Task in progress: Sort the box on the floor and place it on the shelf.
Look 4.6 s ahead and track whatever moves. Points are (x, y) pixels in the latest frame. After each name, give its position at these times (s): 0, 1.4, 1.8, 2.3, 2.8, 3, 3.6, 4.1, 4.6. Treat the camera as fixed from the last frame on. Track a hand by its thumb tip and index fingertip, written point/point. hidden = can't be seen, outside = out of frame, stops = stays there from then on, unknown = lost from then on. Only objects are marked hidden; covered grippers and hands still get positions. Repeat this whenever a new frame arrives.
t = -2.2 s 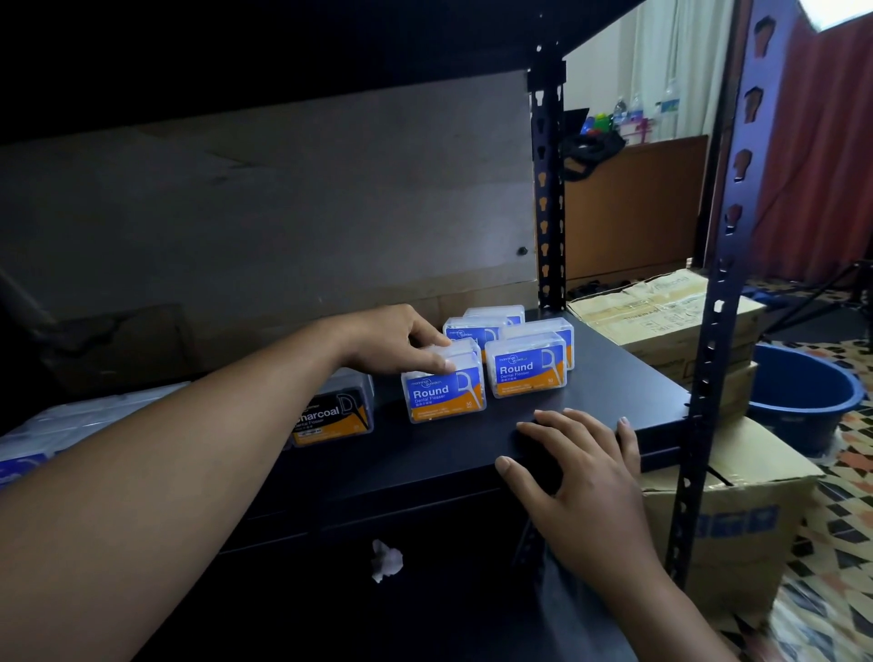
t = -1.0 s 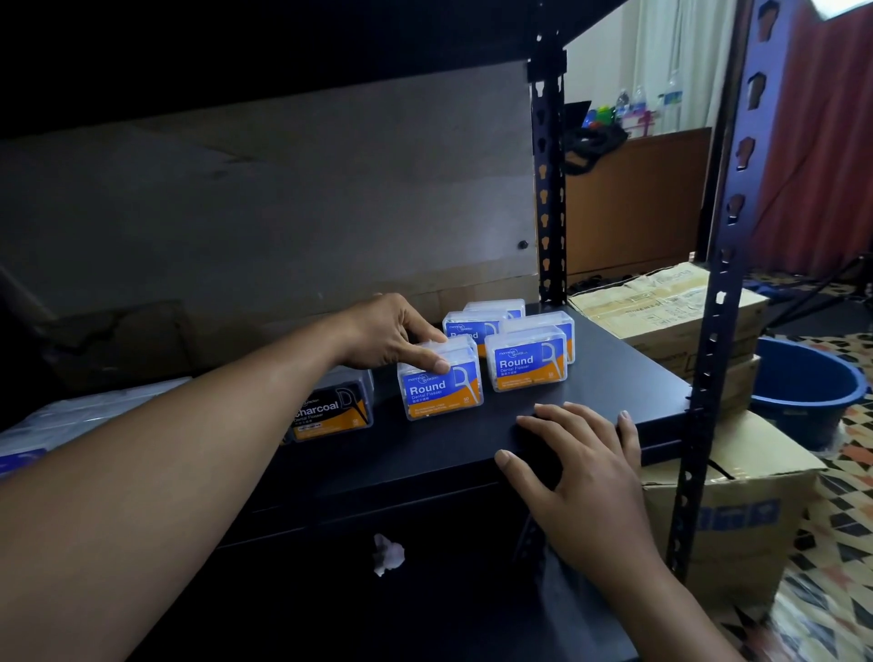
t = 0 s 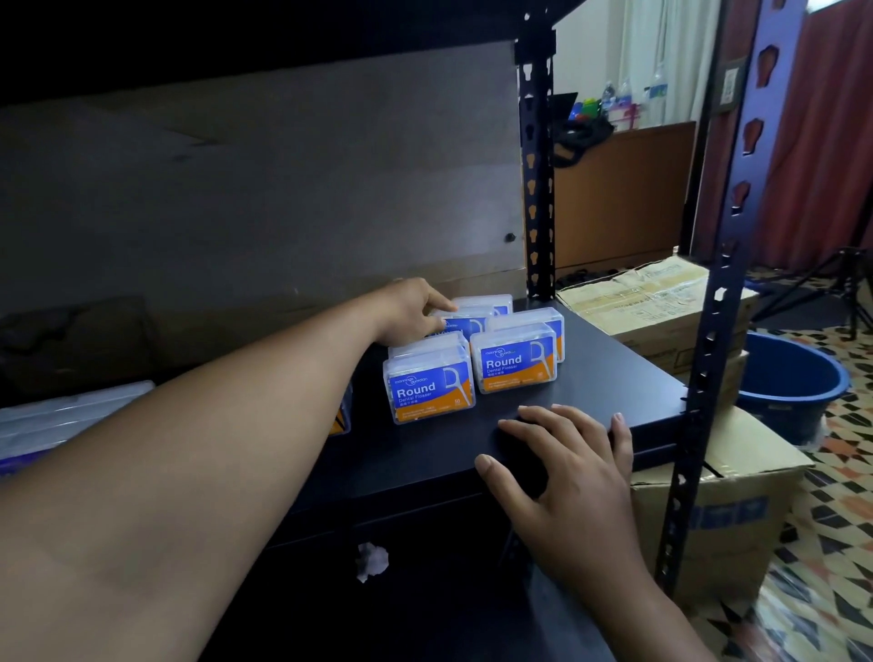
blue and orange Round floss pick boxes: (462, 324) (433, 337) hidden hidden hidden hidden hidden hidden hidden
left hand: (449, 322)/(456, 306) (433, 341)/(444, 338) (441, 358)/(449, 337) (445, 359)/(453, 341) (439, 360)/(443, 340) (441, 359)/(443, 341) (440, 360)/(440, 341) (444, 361)/(441, 342) (501, 327)/(497, 305)

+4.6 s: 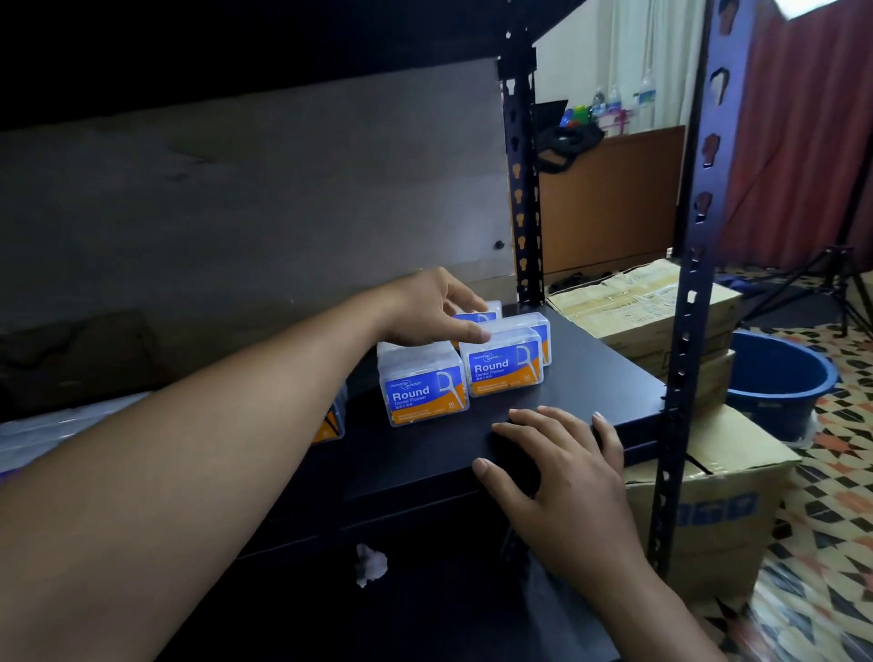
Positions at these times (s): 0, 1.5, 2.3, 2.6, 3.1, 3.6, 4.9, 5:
blue and orange Round floss pick boxes: (520, 328) (510, 338) (509, 340) (510, 339) (494, 338) stops
left hand: (489, 332)/(486, 311) (502, 353)/(493, 334) (504, 355)/(494, 337) (504, 357)/(494, 336) (447, 387)/(449, 333) (457, 390)/(446, 333) (489, 318)/(497, 308) (488, 314)/(497, 309)
right hand: (482, 461)/(491, 433) (484, 460)/(497, 434) (486, 461)/(499, 431) (485, 460)/(498, 431) (521, 454)/(535, 425) (524, 455)/(536, 424) (519, 452)/(533, 424) (518, 451)/(532, 424)

